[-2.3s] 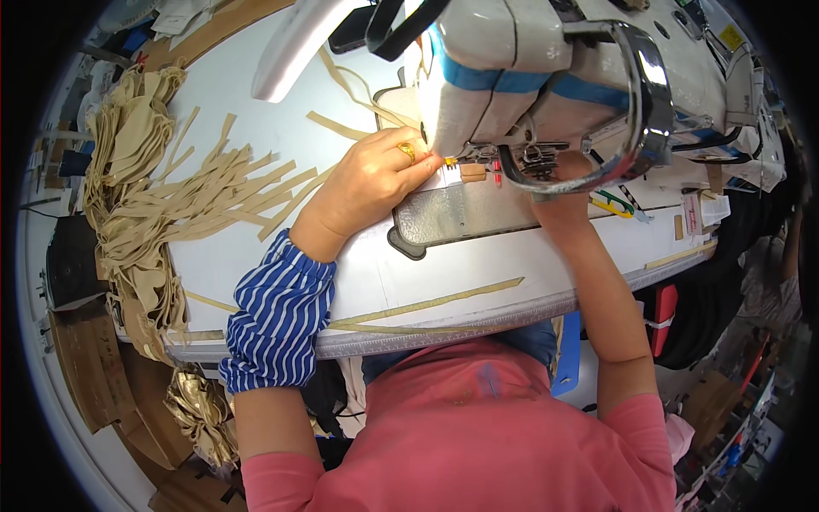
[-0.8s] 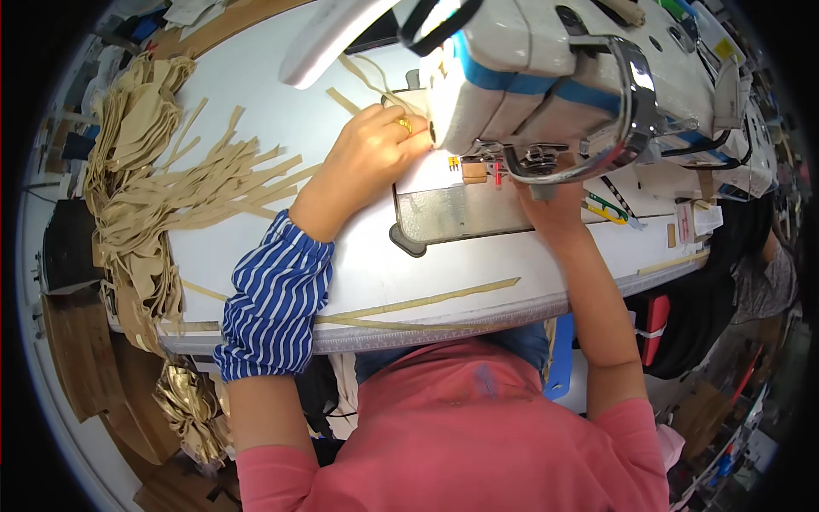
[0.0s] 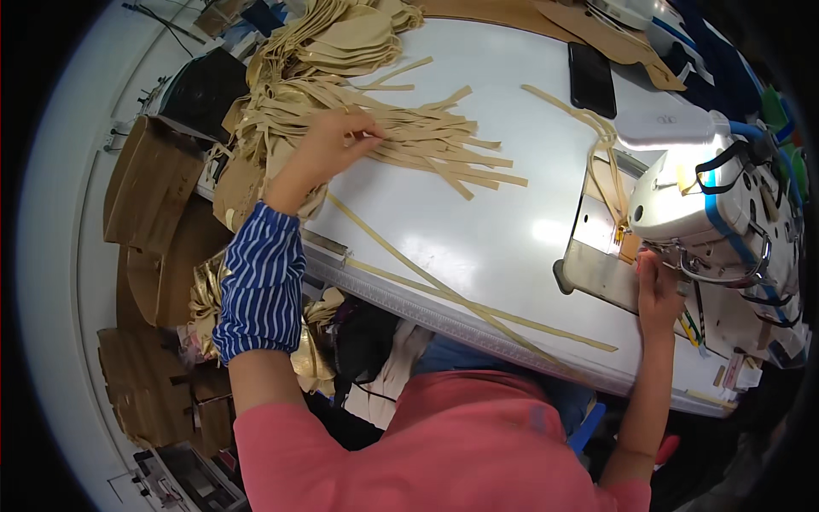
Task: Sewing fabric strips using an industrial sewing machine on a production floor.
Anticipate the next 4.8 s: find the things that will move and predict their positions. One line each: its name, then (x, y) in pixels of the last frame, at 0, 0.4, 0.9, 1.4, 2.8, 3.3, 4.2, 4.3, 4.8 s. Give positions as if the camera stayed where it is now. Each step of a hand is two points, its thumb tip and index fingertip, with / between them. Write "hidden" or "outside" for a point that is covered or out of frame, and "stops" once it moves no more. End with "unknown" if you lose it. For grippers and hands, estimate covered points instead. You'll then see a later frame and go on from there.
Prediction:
beige fabric strip: hidden (401, 148) (522, 247) (535, 256) (560, 297) (564, 296) (573, 297) stops
left hand: (375, 138)/(381, 131) (397, 148)/(395, 141) (527, 235)/(534, 239) (529, 239)/(529, 250) (546, 294)/(546, 283) (552, 295)/(554, 290) (560, 301)/(566, 293) (562, 306)/(566, 293) (564, 294)/(564, 286)
right hand: (644, 264)/(641, 257) (635, 273)/(636, 267) (534, 263)/(530, 251) (588, 293)/(588, 290) (575, 308)/(578, 298) (578, 301)/(576, 297) (577, 304)/(581, 301) (578, 303)/(582, 300) (580, 299)/(584, 294)

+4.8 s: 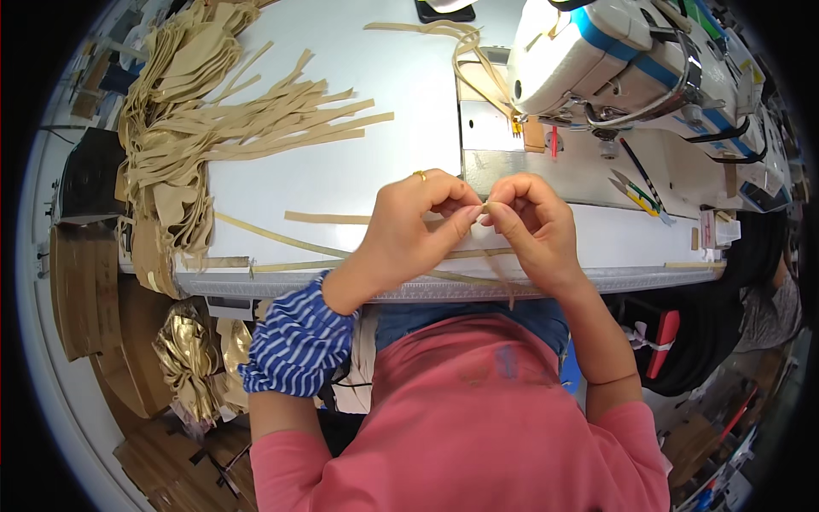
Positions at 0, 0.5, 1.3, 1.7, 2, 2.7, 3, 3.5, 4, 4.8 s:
beige fabric strip: (484, 209) (492, 168) (506, 165) (509, 163) (513, 140) (515, 128) (515, 129) (514, 131) (516, 129) (519, 123)
left hand: (473, 211)/(471, 203) (496, 166)/(489, 161) (471, 157)/(483, 142) (483, 180)/(502, 163) (490, 155)/(504, 143) (489, 139)/(503, 131) (480, 144)/(494, 133) (480, 144)/(492, 134) (485, 138)/(494, 129) (489, 137)/(501, 128)
right hand: (494, 210)/(496, 202) (540, 196)/(529, 178) (531, 190)/(515, 172) (528, 192)/(515, 173) (525, 179)/(516, 153) (525, 167)/(517, 143) (528, 167)/(519, 140) (522, 170)/(519, 148) (536, 165)/(535, 151) (565, 153)/(564, 159)

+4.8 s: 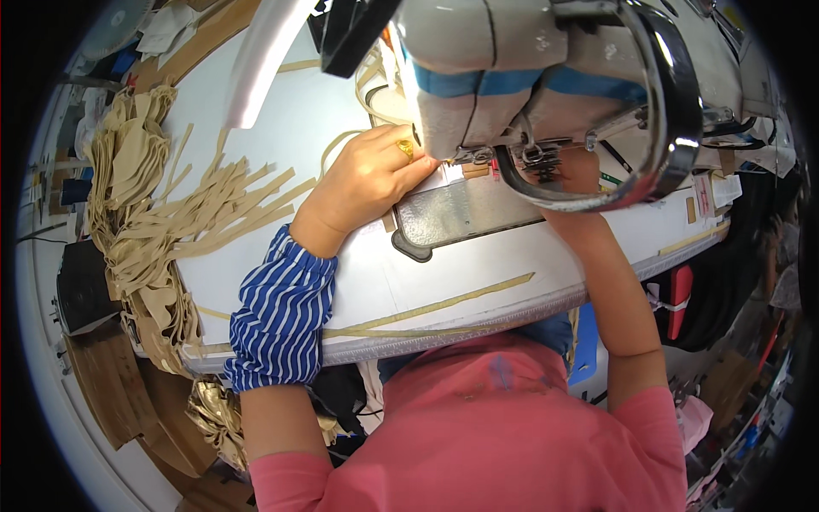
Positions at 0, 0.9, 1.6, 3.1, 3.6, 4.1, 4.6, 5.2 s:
beige fabric strip: (443, 161) (410, 115) (390, 118) stops
beige fabric strip: hidden hidden (261, 195) (370, 234) (361, 225) (429, 269) (437, 272) (443, 251)
left hand: (422, 174)/(432, 161) (408, 143)/(411, 136) (267, 201)/(263, 194) (359, 240)/(359, 232) (355, 233)/(355, 226) (417, 271)/(415, 264) (425, 277)/(423, 264) (439, 270)/(423, 250)
right hand: (520, 160)/(521, 167) (523, 152)/(525, 146) (513, 162)/(501, 159) (510, 204)/(504, 204) (499, 275)/(493, 280) (437, 277)/(431, 259) (445, 277)/(444, 262) (464, 249)/(466, 245)

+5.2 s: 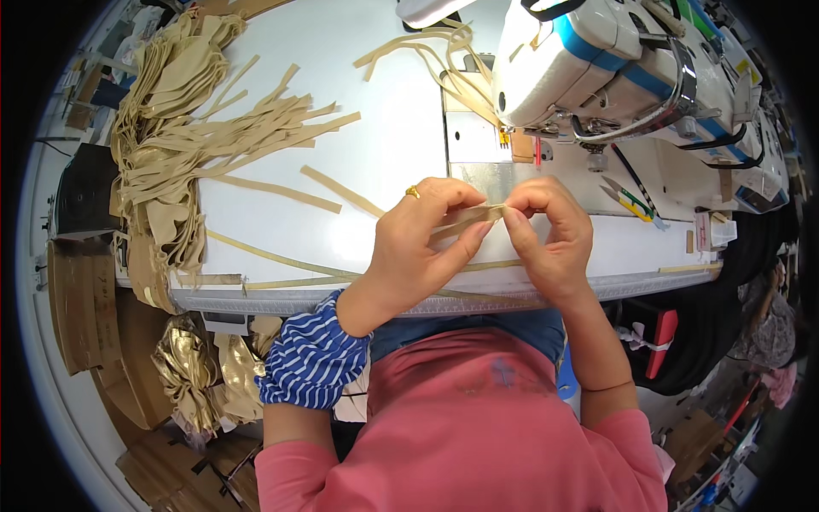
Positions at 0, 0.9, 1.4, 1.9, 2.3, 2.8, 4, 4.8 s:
beige fabric strip: (491, 210) (492, 213) (487, 208) (492, 181) (513, 184) (505, 174) (422, 113) (419, 109)
left hand: (485, 226)/(477, 202) (485, 227)/(483, 210) (476, 213)/(472, 204) (482, 184)/(479, 178) (500, 185)/(497, 179) (491, 173)/(481, 170) (475, 158)/(495, 143) (473, 155)/(489, 145)
right hand: (508, 214)/(511, 210) (506, 217)/(511, 212) (487, 226)/(493, 214) (515, 255)/(522, 250) (514, 193)/(516, 196) (524, 197)/(518, 184) (513, 188)/(508, 162) (515, 180)/(509, 155)

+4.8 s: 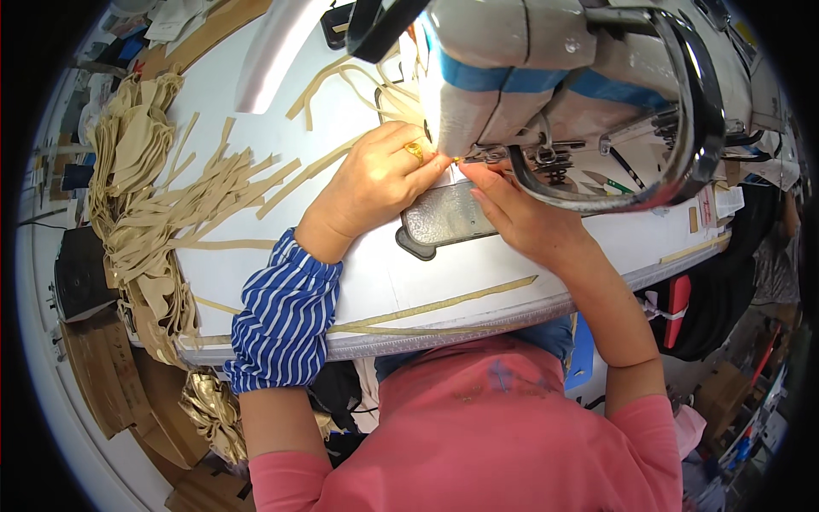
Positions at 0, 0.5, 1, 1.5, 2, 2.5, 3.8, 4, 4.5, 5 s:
beige fabric strip: (351, 147) (351, 145) (348, 143) (344, 144) (341, 144) (335, 141) (367, 103) stops
beige fabric strip: hidden hidden hidden hidden hidden hidden (238, 215) (252, 219) (357, 233) (363, 231)
left hand: (429, 176)/(444, 162) (430, 173)/(443, 160) (430, 170)/(443, 156) (437, 167)/(447, 156) (437, 162)/(444, 153) (428, 159)/(435, 148) (230, 215)/(225, 212) (249, 220)/(246, 217) (340, 240)/(344, 232) (355, 240)/(347, 231)
right hand: (482, 193)/(468, 168) (521, 168)/(526, 166) (535, 153)/(544, 161) (533, 169)/(542, 163) (534, 168)/(545, 164) (528, 159)/(537, 154) (267, 225)/(259, 215) (264, 225)/(250, 207) (377, 233)/(382, 225) (374, 229)/(373, 232)

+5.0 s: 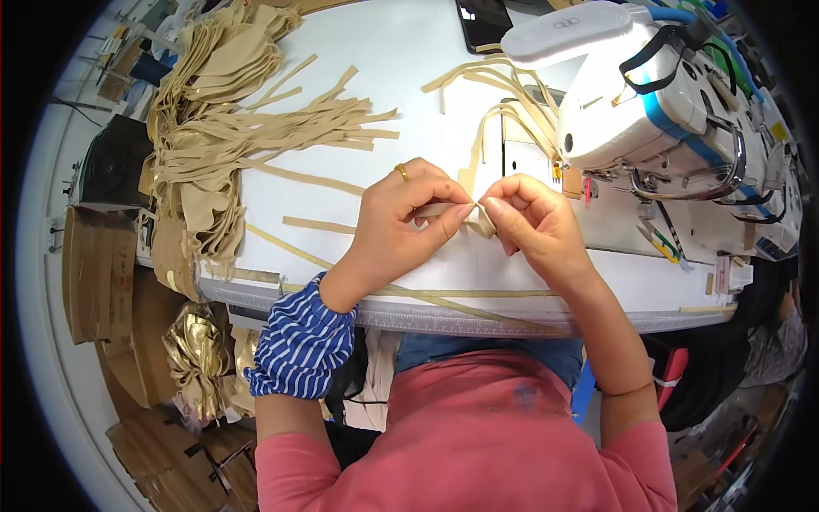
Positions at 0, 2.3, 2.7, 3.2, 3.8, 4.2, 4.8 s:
beige fabric strip: (476, 205) (528, 208) (514, 198) (535, 205) (545, 179) (545, 179) (466, 125)
left hand: (463, 211)/(459, 201) (530, 205)/(523, 208) (497, 172)/(498, 165) (514, 216)/(531, 204) (520, 185)/(540, 174) (523, 184)/(543, 173) (533, 180)/(541, 175)
right hand: (491, 205)/(484, 208) (560, 246)/(555, 222) (548, 241)/(543, 216) (547, 240)/(544, 214) (558, 216)/(557, 188) (557, 216)/(554, 187) (593, 204)/(594, 205)

